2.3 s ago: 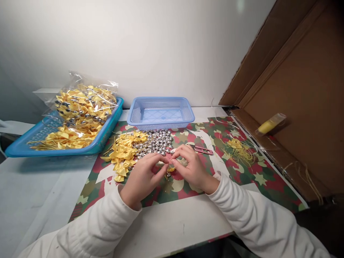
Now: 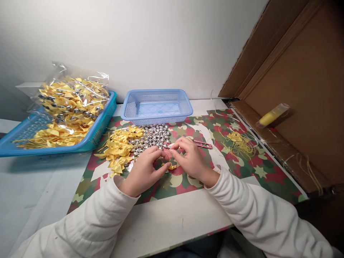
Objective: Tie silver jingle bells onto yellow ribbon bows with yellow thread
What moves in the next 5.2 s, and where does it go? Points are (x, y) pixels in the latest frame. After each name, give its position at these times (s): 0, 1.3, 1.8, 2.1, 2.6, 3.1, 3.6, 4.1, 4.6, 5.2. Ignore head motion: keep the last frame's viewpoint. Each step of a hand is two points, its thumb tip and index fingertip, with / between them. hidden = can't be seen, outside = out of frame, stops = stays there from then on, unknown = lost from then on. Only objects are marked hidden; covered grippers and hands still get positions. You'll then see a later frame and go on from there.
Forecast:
right hand: (171, 150)/(171, 154) (172, 149)/(172, 153) (172, 149)/(171, 153) (172, 150)/(169, 151) (171, 157)/(169, 158) (171, 157)/(170, 159) (172, 154)/(171, 157) stops

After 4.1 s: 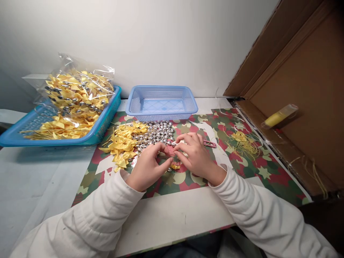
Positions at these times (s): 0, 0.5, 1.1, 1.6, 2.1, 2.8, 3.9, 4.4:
left hand: (172, 158)/(171, 156) (174, 159)/(170, 157) (174, 161)/(171, 162) (172, 160)/(170, 164) (169, 164)/(170, 164) (171, 164)/(172, 163) (177, 164)/(172, 164) (176, 166)/(173, 164)
right hand: (176, 150)/(175, 154) (175, 151)/(174, 155) (175, 151)/(175, 154) (177, 149)/(177, 151) (178, 147)/(177, 150) (180, 145)/(178, 147) stops

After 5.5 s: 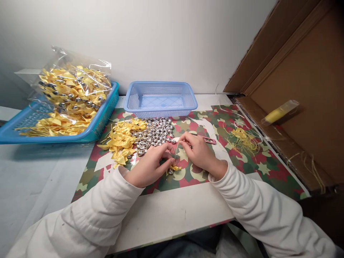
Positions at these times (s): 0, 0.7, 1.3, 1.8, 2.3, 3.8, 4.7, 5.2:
yellow ribbon bow with silver bell: (175, 168) (176, 169) (176, 168) (177, 169) (177, 170) (177, 170) (171, 168) (175, 155)
pink thread snips: (206, 140) (206, 140) (206, 140) (201, 126) (237, 109) (187, 162) (185, 157) (197, 162)
piece of yellow thread: (177, 149) (177, 148) (177, 159) (179, 161) (179, 161) (177, 161) hidden hidden
left hand: (175, 160)/(174, 159) (174, 163)/(174, 160) (175, 164)/(178, 166) (175, 165)/(181, 165) (175, 168)/(183, 166) (175, 169)/(183, 165) (166, 151)/(163, 156) (180, 162)/(172, 154)
right hand: (182, 141)/(180, 145) (182, 142)/(182, 145) (197, 128)/(196, 131) (201, 130)/(204, 130) (237, 109)/(224, 112) (192, 163)/(197, 168) (176, 161)/(189, 163) (184, 159)/(196, 168)

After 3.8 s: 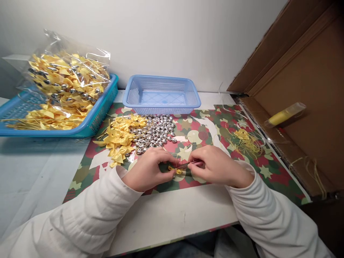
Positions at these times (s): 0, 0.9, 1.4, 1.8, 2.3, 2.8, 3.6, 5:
yellow ribbon bow with silver bell: (177, 171) (171, 169) (176, 156) (176, 155) (175, 155) (177, 155) (173, 86) (173, 86)
pink thread snips: (189, 164) (187, 159) (201, 165) (193, 164) (189, 160) (189, 157) (199, 139) (176, 171)
left hand: (175, 169)/(183, 166) (166, 150)/(163, 156) (181, 163)/(173, 154) (178, 162)/(171, 156) (174, 162)/(171, 161) (178, 160)/(169, 161) (160, 83)/(161, 86) (171, 146)/(173, 149)
right hand: (193, 164)/(199, 169) (177, 162)/(191, 164) (186, 161)/(198, 170) (179, 163)/(183, 162) (180, 162)/(177, 159) (186, 157)/(180, 155) (188, 141)/(189, 139) (168, 151)/(173, 155)

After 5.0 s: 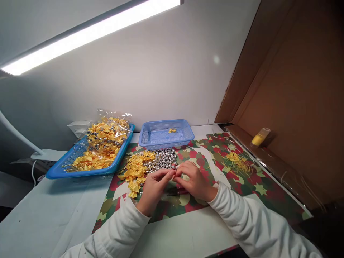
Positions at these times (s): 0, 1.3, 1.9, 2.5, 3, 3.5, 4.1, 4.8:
left hand: (176, 172)/(177, 174) (181, 183)/(182, 182) (179, 180)/(178, 184) (174, 176)/(173, 183) (173, 180)/(171, 188) (173, 183)/(171, 190) (174, 182)/(171, 190) (175, 177)/(173, 184)

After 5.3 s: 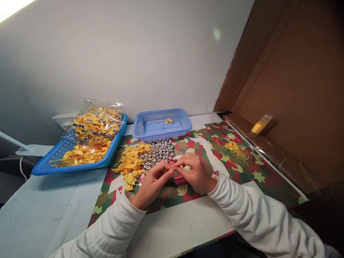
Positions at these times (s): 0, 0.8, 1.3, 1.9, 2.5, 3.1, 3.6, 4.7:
left hand: (174, 169)/(172, 177) (166, 164)/(166, 174) (168, 165)/(165, 175) (170, 166)/(168, 176) (168, 164)/(163, 176) (165, 163)/(162, 172) (164, 162)/(161, 171) (172, 170)/(166, 183)
right hand: (173, 168)/(173, 170) (178, 161)/(176, 164) (174, 168)/(172, 170) (172, 171)/(172, 174) (176, 170)/(176, 177) (176, 169)/(177, 176) (177, 169)/(177, 176) (177, 178)/(174, 174)

